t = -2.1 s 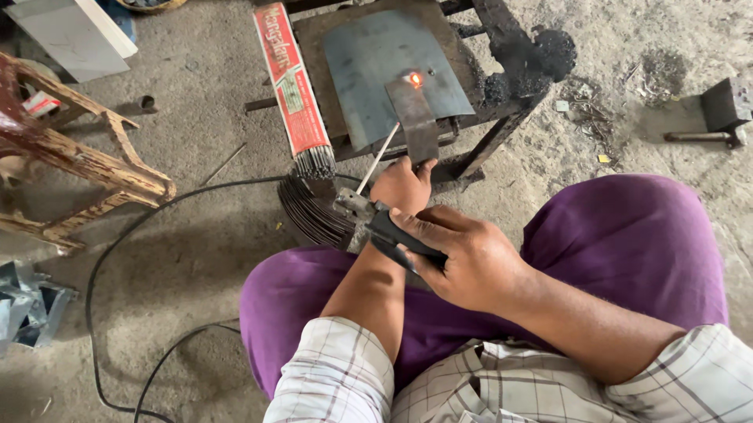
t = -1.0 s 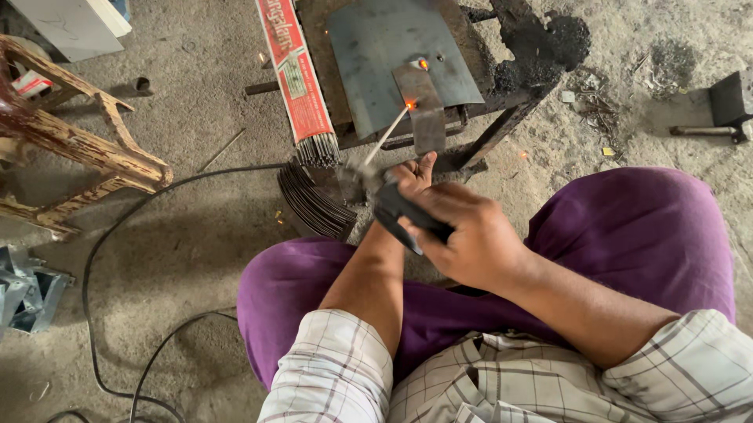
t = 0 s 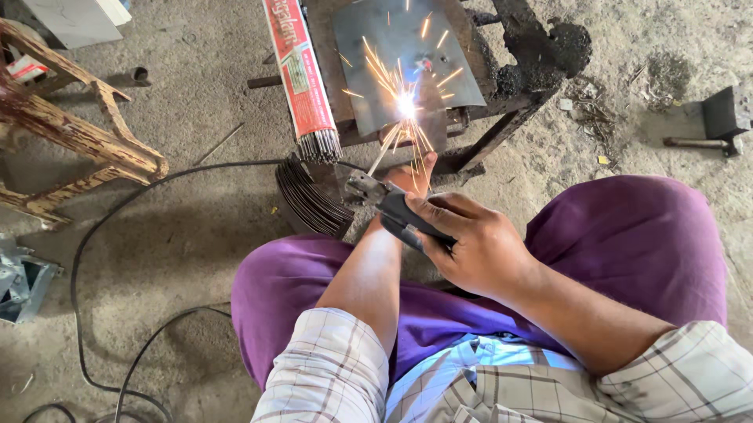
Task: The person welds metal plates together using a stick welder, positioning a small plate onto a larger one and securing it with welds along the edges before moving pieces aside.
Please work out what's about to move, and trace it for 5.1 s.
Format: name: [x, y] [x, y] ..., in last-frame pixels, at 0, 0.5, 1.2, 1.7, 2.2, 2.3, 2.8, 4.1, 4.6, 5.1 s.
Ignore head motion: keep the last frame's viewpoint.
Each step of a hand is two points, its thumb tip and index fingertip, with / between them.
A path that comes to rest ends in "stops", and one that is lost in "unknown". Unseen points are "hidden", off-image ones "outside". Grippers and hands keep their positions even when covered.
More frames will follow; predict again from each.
black electrode holder with welding rod: [398, 209] [395, 203] [392, 205] [391, 203] [393, 198] [395, 198] [403, 189] [389, 163] [390, 158] [389, 155]
left hand: [435, 154]/[420, 181] [434, 158]/[421, 171] [433, 151]/[424, 163] [435, 152]/[424, 156] [436, 152]/[426, 158] [435, 152]/[428, 154] [432, 158]/[425, 159] [471, 207]/[475, 190] [473, 216]/[476, 192] [472, 214]/[471, 192]
right hand: [422, 238]/[409, 199] [421, 233]/[410, 192] [418, 235]/[405, 195] [417, 234]/[402, 194] [419, 232]/[406, 190] [421, 233]/[406, 188] [429, 221]/[418, 177] [409, 190]/[404, 151] stops

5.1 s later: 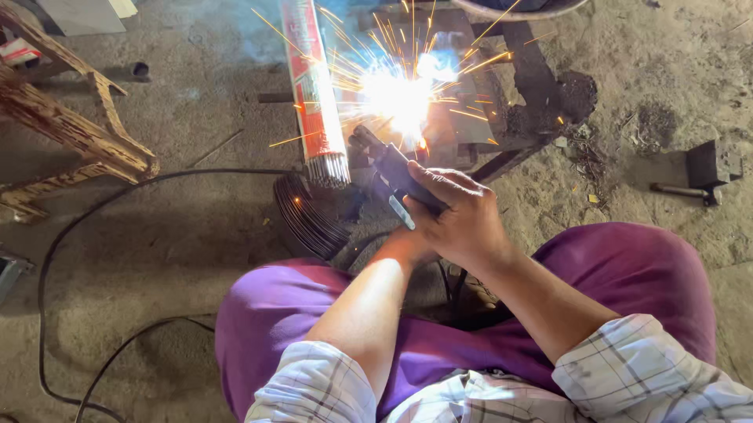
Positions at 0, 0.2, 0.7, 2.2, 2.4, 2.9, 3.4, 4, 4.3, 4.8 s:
black electrode holder with welding rod: [394, 169] [395, 169] [396, 167] [398, 184] [403, 188] [405, 181] stops
right hand: [408, 201]/[412, 163] [410, 200]/[413, 162] [411, 199]/[412, 161] [416, 214]/[418, 175] [419, 215]/[419, 180] [419, 210]/[422, 171] stops

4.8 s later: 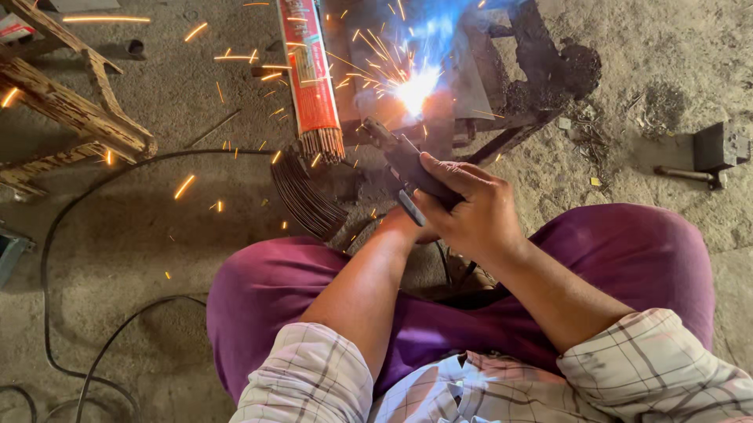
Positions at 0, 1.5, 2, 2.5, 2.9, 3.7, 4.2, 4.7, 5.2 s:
black electrode holder with welding rod: [406, 162] [529, 135] [533, 136] [523, 135] [528, 134] [525, 135] [507, 140] [529, 138] [527, 138]
left hand: [464, 219]/[465, 203] [445, 206]/[427, 178] [445, 212]/[426, 192] [442, 245]/[422, 223] [441, 244]/[421, 223] [438, 242]/[418, 218] [453, 248]/[430, 217] [442, 262]/[420, 235] [446, 261]/[423, 236]
right hand: [420, 195]/[423, 154] [503, 166]/[523, 129] [505, 166]/[532, 122] [497, 169]/[534, 122] [502, 168]/[531, 123] [496, 170]/[536, 120] [478, 180]/[529, 120] [500, 172]/[542, 122] [500, 175]/[545, 121]

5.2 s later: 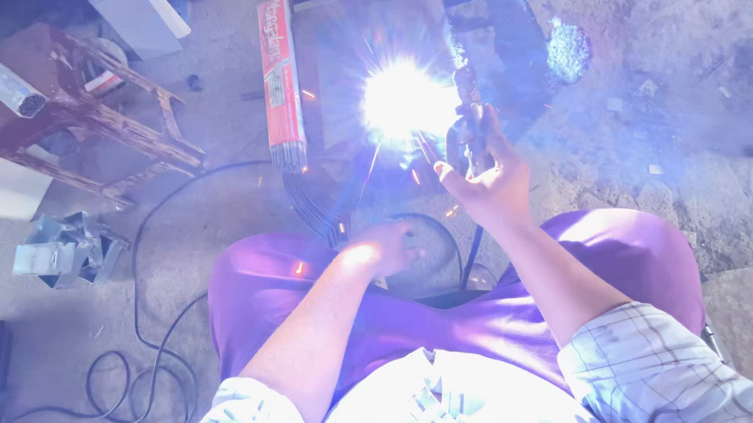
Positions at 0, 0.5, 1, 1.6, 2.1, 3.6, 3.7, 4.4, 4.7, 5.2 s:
black electrode holder with welding rod: [469, 125] [467, 128] [484, 148] [480, 148] [478, 152] [474, 149] [474, 147] [474, 148] [473, 146] [520, 132]
left hand: [422, 256]/[408, 232] [423, 255]/[410, 229] [420, 254]/[406, 229] [420, 253]/[407, 229] [420, 251]/[407, 228] [422, 251]/[409, 227] [423, 250]/[409, 226] [420, 250]/[408, 228] [420, 249]/[408, 231] [386, 175]/[400, 183]
right hand: [442, 167]/[492, 103] [438, 168]/[485, 103] [449, 185]/[485, 145] [449, 183]/[471, 147] [447, 184]/[476, 142] [447, 187]/[474, 144] [448, 187]/[474, 147] [444, 183]/[462, 147] [445, 184]/[461, 151] [507, 138]/[514, 126]

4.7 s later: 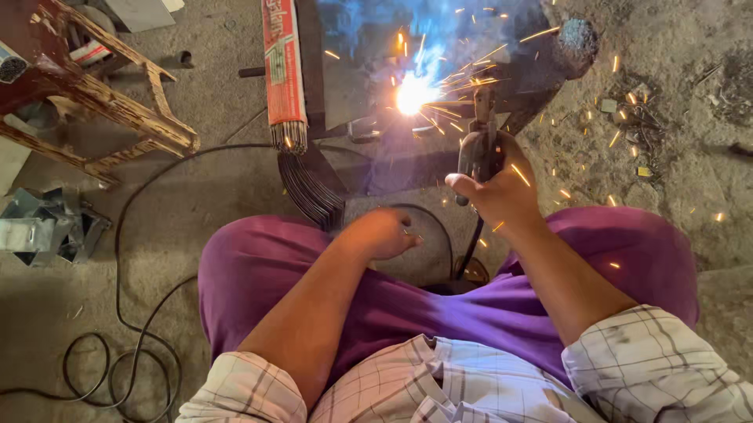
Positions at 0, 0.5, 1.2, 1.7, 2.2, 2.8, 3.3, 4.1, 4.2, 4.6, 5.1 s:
black electrode holder with welding rod: [481, 141] [529, 129] [518, 96] [444, 66] [438, 62] [429, 60] [428, 61] [422, 61] [427, 60] [474, 69] [443, 62]
steel plate with bent strip handle: [380, 58] [379, 65] [402, 113] [397, 86] [392, 83] [387, 80] [391, 78] [391, 80] [395, 79] [429, 83] [404, 75]
left hand: [419, 243]/[407, 225] [387, 167]/[401, 176] [349, 183]/[374, 196] [334, 160]/[347, 173] [338, 195]/[337, 194] [349, 189]/[348, 187] [349, 186]/[348, 185] [350, 187]/[350, 188] [352, 186]/[350, 187] [364, 178]/[364, 184] [355, 179]/[357, 183]
right hand: [452, 178]/[468, 146] [515, 135]/[522, 123] [519, 112]/[516, 105] [443, 120]/[480, 76] [447, 114]/[465, 79] [442, 110]/[457, 82] [441, 109]/[459, 77] [439, 111]/[453, 82] [441, 111]/[455, 82] [469, 123]/[495, 92] [446, 120]/[478, 77]

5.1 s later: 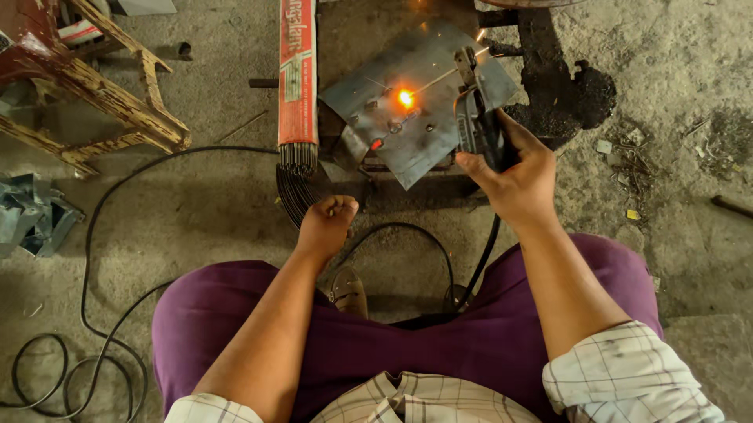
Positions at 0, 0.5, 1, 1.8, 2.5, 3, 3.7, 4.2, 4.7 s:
black electrode holder with welding rod: [476, 110] [469, 103] [468, 105] [714, 271] outside stops
steel plate with bent strip handle: [416, 103] [412, 100] [412, 99] [407, 108] [612, 83] outside outside [683, 317] [683, 338]
left hand: [355, 204]/[356, 206] [357, 205]/[351, 203] [357, 202]/[357, 205] [343, 170]/[354, 184] [579, 39]/[565, 71] outside [621, 97]/[603, 145] [400, 129]/[403, 156] [393, 132]/[399, 149]
right hand: [461, 157]/[495, 114] [456, 150]/[478, 105] [459, 151]/[484, 104] [752, 262]/[685, 253] outside/[719, 299] outside outside [698, 338]/[684, 334] [709, 372]/[694, 377]

